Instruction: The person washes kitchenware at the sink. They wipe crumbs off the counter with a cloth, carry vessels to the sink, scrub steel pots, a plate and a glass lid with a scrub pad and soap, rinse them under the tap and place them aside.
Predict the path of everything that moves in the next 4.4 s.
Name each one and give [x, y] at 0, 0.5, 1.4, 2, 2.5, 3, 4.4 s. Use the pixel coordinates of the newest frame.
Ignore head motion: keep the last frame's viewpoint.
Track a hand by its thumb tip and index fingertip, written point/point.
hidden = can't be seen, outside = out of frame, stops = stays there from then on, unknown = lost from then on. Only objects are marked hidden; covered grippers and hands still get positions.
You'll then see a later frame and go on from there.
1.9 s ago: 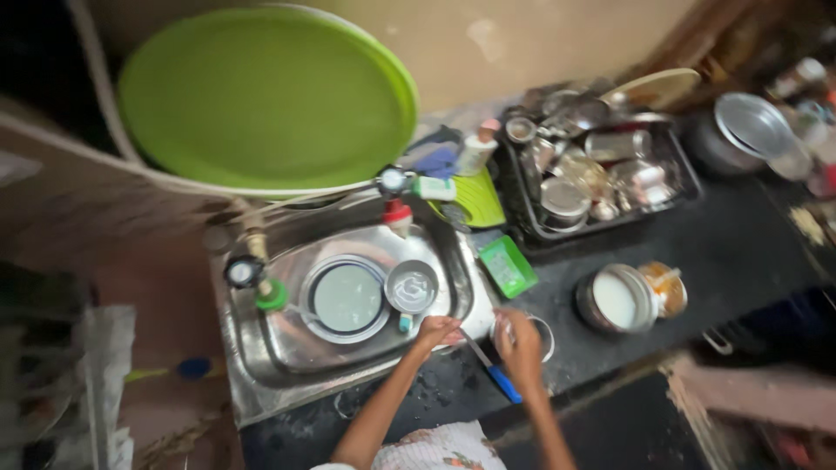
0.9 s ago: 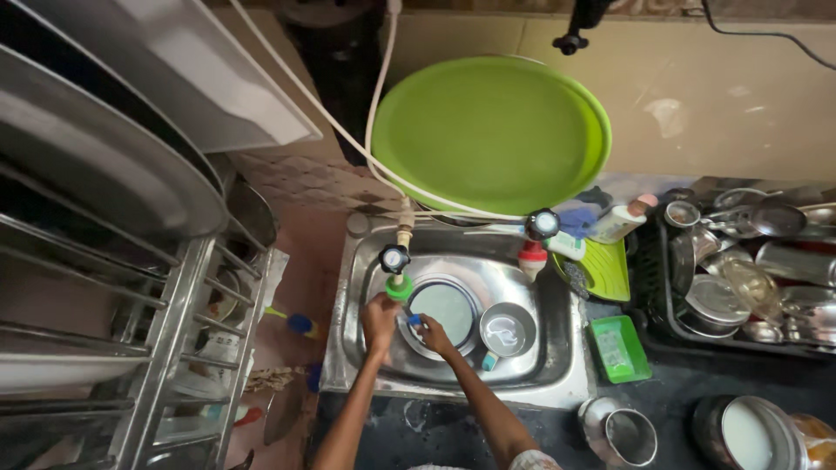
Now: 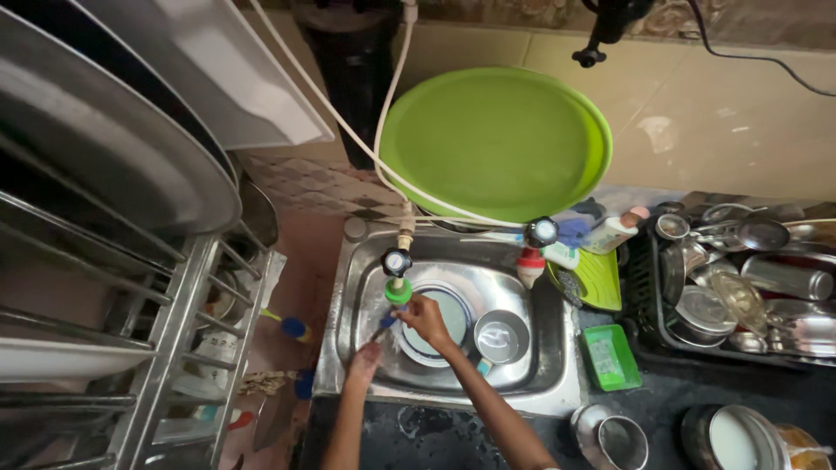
blue-handled knife: [384, 326] [403, 318] [404, 307] [625, 288] [736, 204] [741, 221] [741, 221]
small round steel pot: [610, 437] [610, 437] [610, 437] [610, 437] [610, 437] [612, 416] [416, 312]
left hand: [372, 326]/[378, 324] [411, 305]/[418, 304] [412, 304]/[416, 300] [423, 287]/[434, 284] [410, 297]/[418, 293] [418, 305]/[420, 300] [362, 326]/[371, 317]
right hand: [396, 311]/[409, 308] [403, 304]/[409, 301] [418, 293]/[423, 290] [644, 288]/[653, 282] [776, 180]/[788, 184] [625, 383]/[635, 381] [411, 331]/[402, 323]

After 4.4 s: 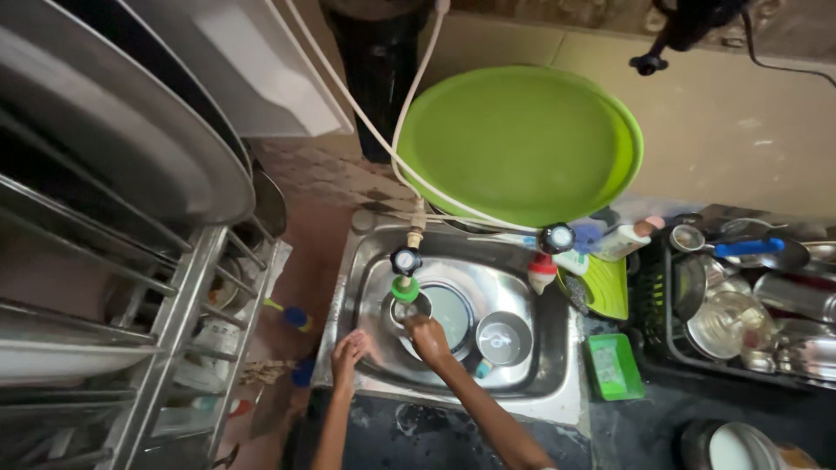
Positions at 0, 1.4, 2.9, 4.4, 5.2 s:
small round steel pot: [410, 311] [401, 306] [428, 295] [398, 307] [428, 314]
left hand: [355, 321]/[364, 313] [384, 286]/[387, 285] [404, 266]/[412, 270] [377, 288]/[388, 291] [395, 278]/[405, 278]
right hand: [403, 329]/[394, 321] [411, 298]/[404, 292] [435, 286]/[429, 279] [403, 328]/[395, 317] [454, 324]/[452, 322]

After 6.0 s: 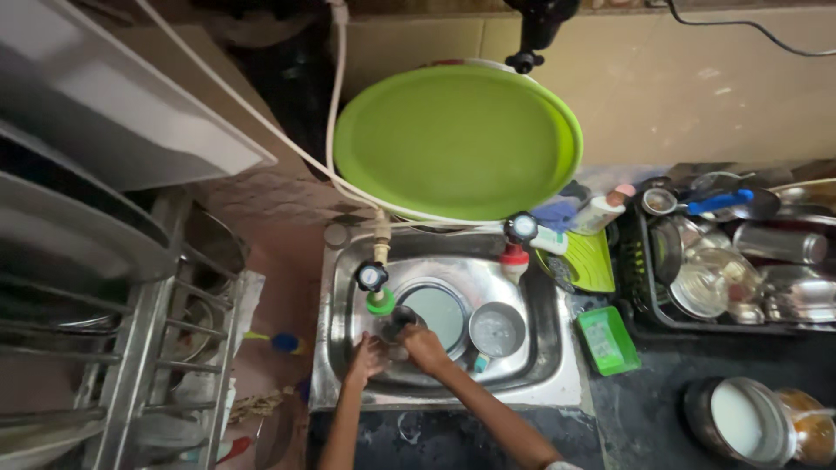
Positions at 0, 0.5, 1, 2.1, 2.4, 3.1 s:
small round steel pot: [400, 330] [393, 319] [395, 323] [516, 315] [515, 330] [522, 322]
left hand: [373, 313]/[389, 327] [360, 308]/[379, 305] [376, 309]/[376, 299] [455, 412]/[459, 389] outside [453, 344]/[441, 336]
right hand: [421, 348]/[412, 339] [389, 343]/[385, 333] [411, 340]/[399, 327] [530, 329]/[526, 322] [536, 340]/[532, 333] [549, 329]/[539, 318]

